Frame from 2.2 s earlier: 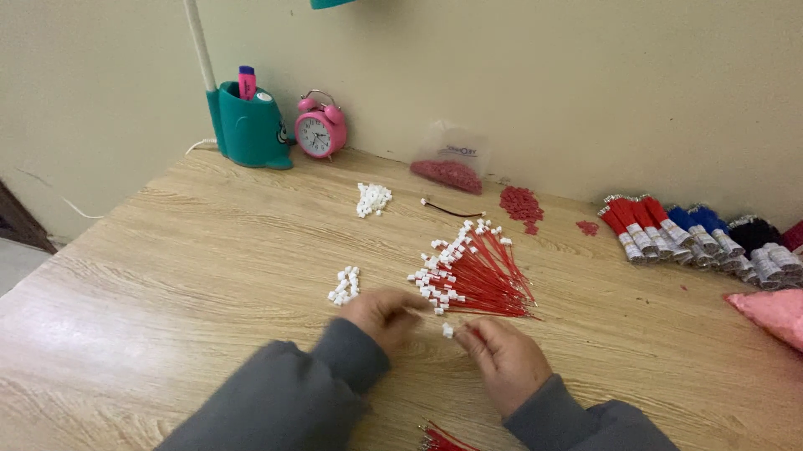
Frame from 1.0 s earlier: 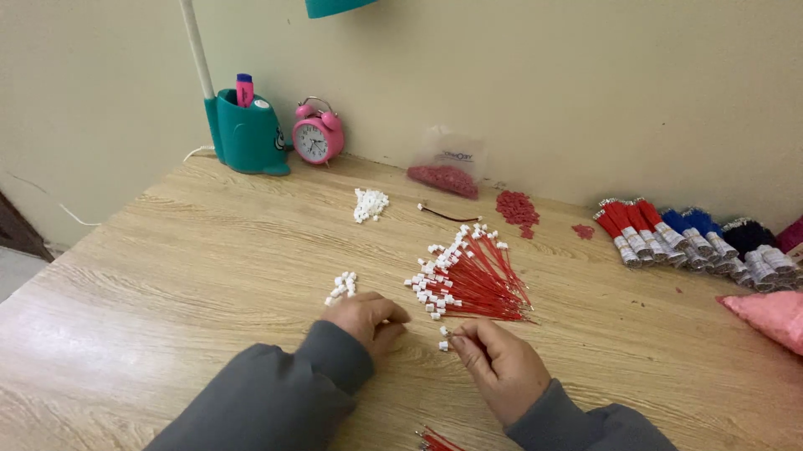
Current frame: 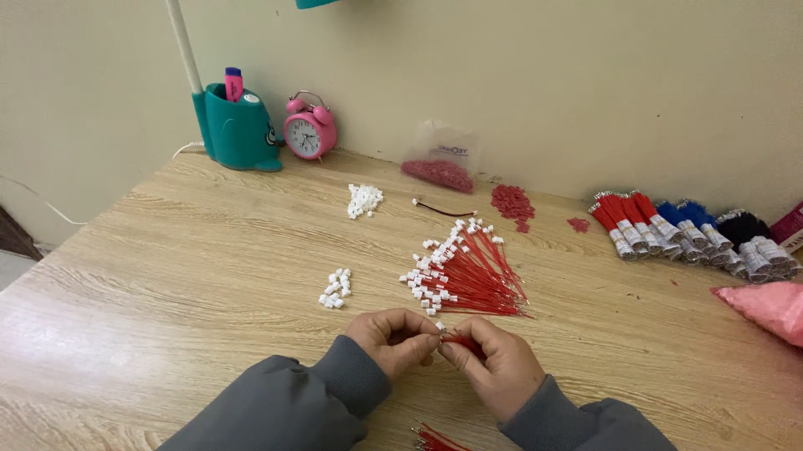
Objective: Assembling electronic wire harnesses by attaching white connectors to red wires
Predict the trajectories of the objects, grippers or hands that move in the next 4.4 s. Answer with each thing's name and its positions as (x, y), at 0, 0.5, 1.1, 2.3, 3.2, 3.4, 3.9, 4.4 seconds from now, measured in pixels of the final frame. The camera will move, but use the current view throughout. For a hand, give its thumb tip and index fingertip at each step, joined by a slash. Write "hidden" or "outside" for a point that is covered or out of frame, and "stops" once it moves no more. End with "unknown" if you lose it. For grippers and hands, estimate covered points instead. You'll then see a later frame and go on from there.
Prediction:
left hand: (435, 339)/(436, 336) (429, 338)/(432, 325) (424, 338)/(427, 313) (377, 294)/(381, 279) (426, 333)/(427, 326) (426, 335)/(435, 329) (429, 339)/(431, 339) (417, 330)/(432, 322)
right hand: (444, 347)/(447, 348) (448, 340)/(445, 341) (448, 340)/(445, 343) (460, 330)/(448, 321) (452, 334)/(451, 339) (448, 340)/(445, 336) stops

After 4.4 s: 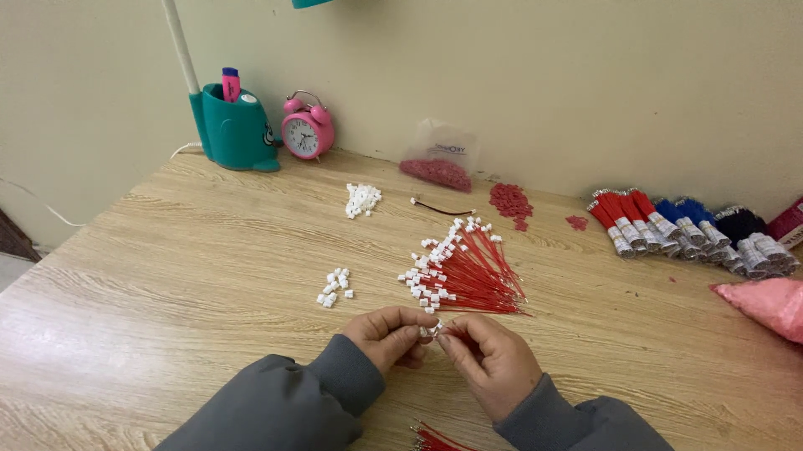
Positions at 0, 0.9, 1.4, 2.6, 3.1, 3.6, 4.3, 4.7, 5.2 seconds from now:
left hand: (415, 329)/(430, 321) (422, 333)/(434, 327) (427, 334)/(431, 328) (351, 294)/(349, 287) (392, 311)/(391, 307) (421, 332)/(424, 322) (422, 334)/(428, 324) stops
right hand: (443, 340)/(443, 339) (446, 344)/(452, 347) (450, 345)/(451, 341) (463, 321)/(453, 313) (452, 331)/(454, 333) (444, 339)/(440, 330) (447, 342)/(448, 340) stops

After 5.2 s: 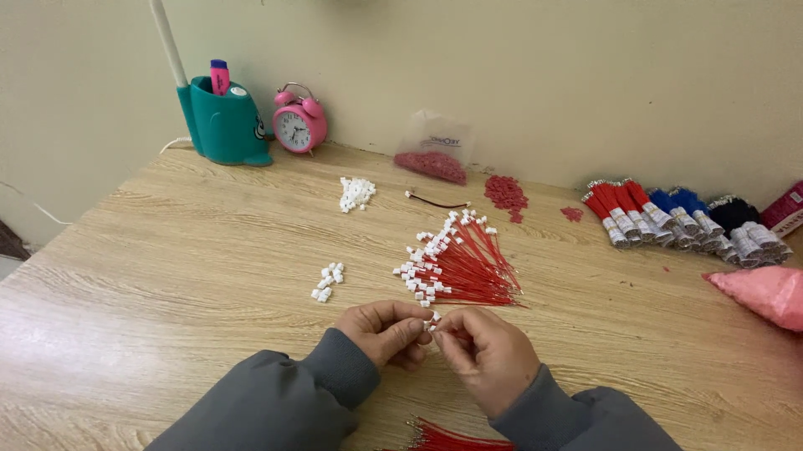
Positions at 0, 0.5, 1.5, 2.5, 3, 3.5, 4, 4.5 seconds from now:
left hand: (417, 324)/(428, 316) (424, 325)/(430, 322) (320, 295)/(316, 289) (422, 328)/(428, 325) (420, 327)/(424, 330) (412, 326)/(413, 315) (412, 328)/(417, 317) (415, 330)/(422, 318)
right hand: (442, 336)/(441, 334) (443, 338)/(442, 337) (468, 308)/(457, 297) (434, 342)/(437, 343) (436, 336)/(438, 335) (437, 332)/(432, 325) (439, 331)/(436, 333) (440, 332)/(438, 334)

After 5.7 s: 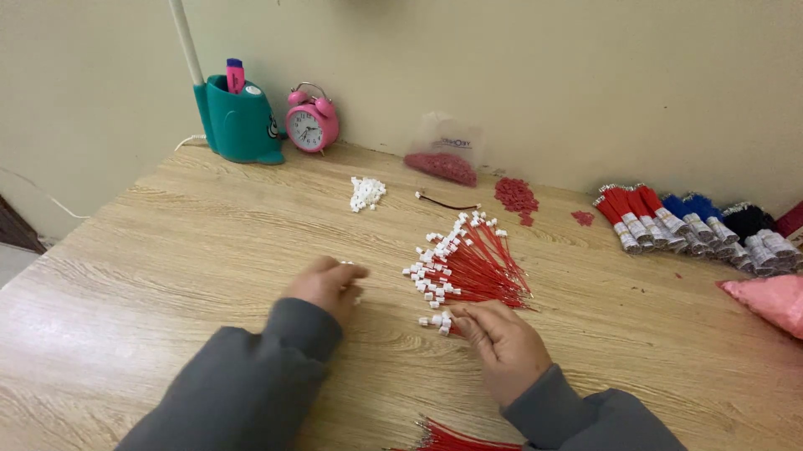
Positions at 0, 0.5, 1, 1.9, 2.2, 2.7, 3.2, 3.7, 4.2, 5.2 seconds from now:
bunch of red wires with white connectors: (453, 328) (458, 333) (448, 327) (448, 324) (448, 324) (448, 323) (448, 321) (472, 338) stops
bunch of bare red wires: (457, 438) (457, 438) (457, 438) (457, 438) (457, 438) (457, 438) (457, 438) (457, 438) (450, 449) (480, 358)
left hand: (357, 286)/(364, 272) (353, 298)/(362, 284) (375, 302)/(374, 294) (420, 321)/(426, 323) (421, 321)/(426, 327) (425, 327)/(425, 332) (434, 325)/(433, 330) (427, 319)/(423, 305) (421, 321)/(422, 306) (424, 341)/(429, 338)
right hand: (462, 320)/(449, 309) (474, 315)/(479, 318) (448, 339)/(442, 334) (445, 338)/(445, 342) (448, 338)/(445, 343) (449, 340)/(447, 349) (447, 336)/(443, 334) outside/(471, 421) outside/(472, 447) (488, 372)/(482, 380)

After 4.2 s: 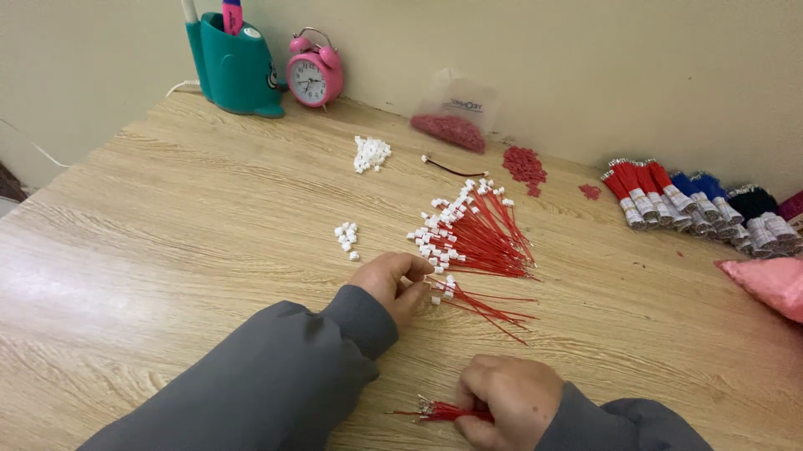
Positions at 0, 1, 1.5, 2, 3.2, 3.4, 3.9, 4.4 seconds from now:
bunch of bare red wires: (454, 411) (489, 324) (572, 286) (535, 301) (489, 296) stops
left hand: (424, 286)/(426, 272) (429, 306)/(434, 303) (482, 388)/(466, 381) (469, 309)/(463, 287) (357, 253)/(350, 261) (354, 255)/(351, 255) (457, 294)/(458, 297) (449, 291)/(447, 297)
right hand: (463, 419)/(470, 409) (490, 339)/(484, 347) (567, 286)/(542, 270) (513, 294)/(496, 286) (468, 298)/(461, 293) (474, 295)/(458, 304) (469, 296)/(464, 312) (461, 302)/(458, 296)

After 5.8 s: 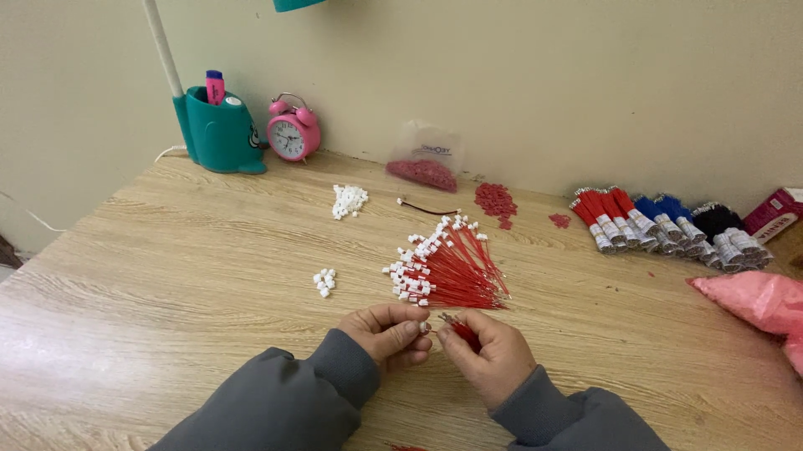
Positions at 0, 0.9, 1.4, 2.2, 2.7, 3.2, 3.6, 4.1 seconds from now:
bunch of bare red wires: (464, 332) (483, 306) (501, 295) (464, 324) stops
white connector: (424, 327) (421, 319) (408, 315) (408, 315) hidden hidden hidden hidden
left hand: (415, 326)/(423, 316) (420, 315)/(424, 309) (365, 294)/(366, 272) (366, 295)/(383, 289) (424, 323)/(427, 318) (425, 332)/(430, 324) (417, 332)/(423, 313) (418, 332)/(420, 318)
right hand: (442, 333)/(439, 330) (474, 306)/(462, 310) (491, 298)/(490, 295) (450, 325)/(452, 333) (444, 334)/(443, 339) stops

